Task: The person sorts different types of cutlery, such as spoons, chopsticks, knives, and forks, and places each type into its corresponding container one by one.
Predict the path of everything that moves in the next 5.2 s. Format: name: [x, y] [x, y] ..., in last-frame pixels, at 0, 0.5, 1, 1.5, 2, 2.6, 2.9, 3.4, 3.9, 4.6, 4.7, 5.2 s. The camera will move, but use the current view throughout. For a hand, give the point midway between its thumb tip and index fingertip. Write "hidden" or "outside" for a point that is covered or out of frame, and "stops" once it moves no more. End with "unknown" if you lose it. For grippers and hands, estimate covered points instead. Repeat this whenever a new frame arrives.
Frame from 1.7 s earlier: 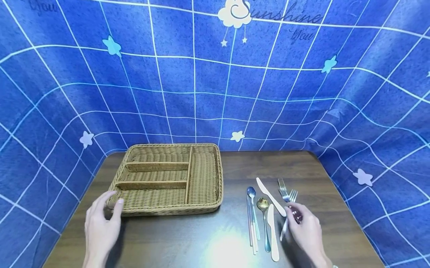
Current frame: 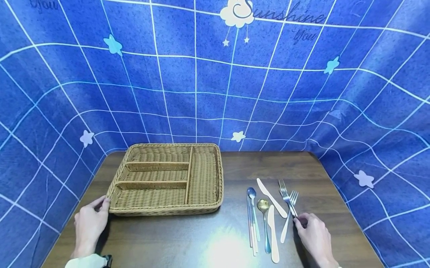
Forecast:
silver fork with black handle: [294, 214] [294, 213] [294, 213] [292, 207] [271, 192] [247, 186] [240, 184] [229, 181] [216, 180] [205, 180] [204, 181] [201, 182]
left hand: [100, 197] [101, 197] [101, 197] [100, 197] [100, 198] [101, 198] [101, 197] [100, 198] [101, 197] [104, 196] [103, 195] [121, 182]
right hand: [291, 220] [292, 221] [294, 219] [290, 211] [271, 196] [246, 190] [241, 187] [229, 184] [218, 183] [208, 182] stops

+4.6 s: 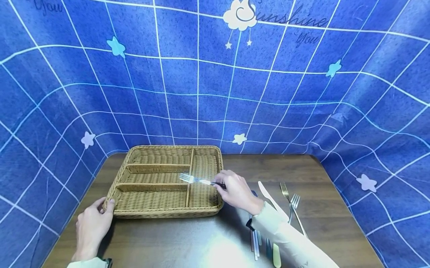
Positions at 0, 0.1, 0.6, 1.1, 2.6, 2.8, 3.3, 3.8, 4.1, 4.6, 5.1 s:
silver fork with black handle: [207, 182] [205, 183] [203, 184] [199, 186] [195, 191] [192, 188] [178, 181] [161, 181] [153, 182] [146, 184] [147, 192]
left hand: [104, 197] [103, 197] [122, 183] [173, 187] [186, 190] [184, 188] [170, 182] [153, 182] [146, 184] [137, 187] [139, 193]
right hand: [209, 184] [208, 184] [206, 185] [201, 187] [197, 191] [196, 188] [214, 171] [217, 182] stops

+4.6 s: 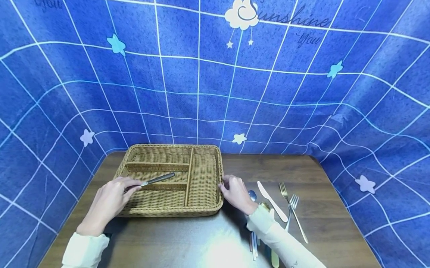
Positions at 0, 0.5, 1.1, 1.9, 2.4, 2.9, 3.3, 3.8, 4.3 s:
silver fork with black handle: [145, 183] [146, 191] [153, 196] stops
left hand: [136, 186] [138, 191] [145, 197] [144, 201] [145, 199] [147, 197] [133, 182] [106, 185] [105, 190]
right hand: [216, 182] [215, 182] [216, 182] [216, 181] [215, 181] [216, 181] [217, 181] [233, 184] [255, 185]

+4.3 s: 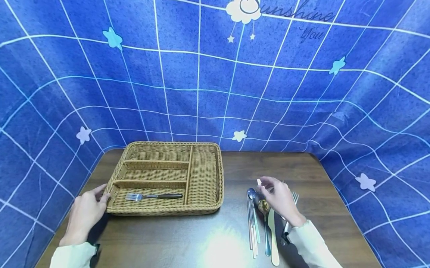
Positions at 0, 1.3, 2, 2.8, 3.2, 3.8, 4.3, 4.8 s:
pale pink knife: [259, 182] [259, 182] [270, 195] [271, 193] [272, 193] [273, 192] [268, 187] [261, 185]
right hand: [255, 183] [274, 205] [274, 208] [275, 209] [276, 207] [275, 204] [269, 196] [261, 192]

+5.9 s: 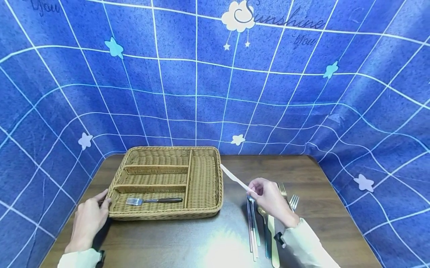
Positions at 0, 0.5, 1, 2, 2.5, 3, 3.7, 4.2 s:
pale pink knife: [241, 183] [229, 185] [215, 190] [201, 202] [198, 207] [193, 200] [199, 182] [199, 182]
left hand: [104, 193] [114, 185] [171, 184] [195, 206] [194, 209] [190, 200] [196, 179] [195, 181]
right hand: [244, 192] [233, 194] [220, 198] [206, 208] [205, 208] [218, 186] [217, 190] [217, 190]

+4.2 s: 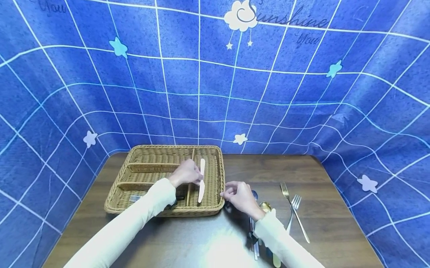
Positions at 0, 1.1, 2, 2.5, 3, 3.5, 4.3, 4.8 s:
left hand: [197, 180] [199, 187] [168, 167] [117, 172] [110, 184] stops
right hand: [219, 189] [218, 189] [218, 189] [219, 189] [219, 189] [219, 189] [267, 196] [296, 216]

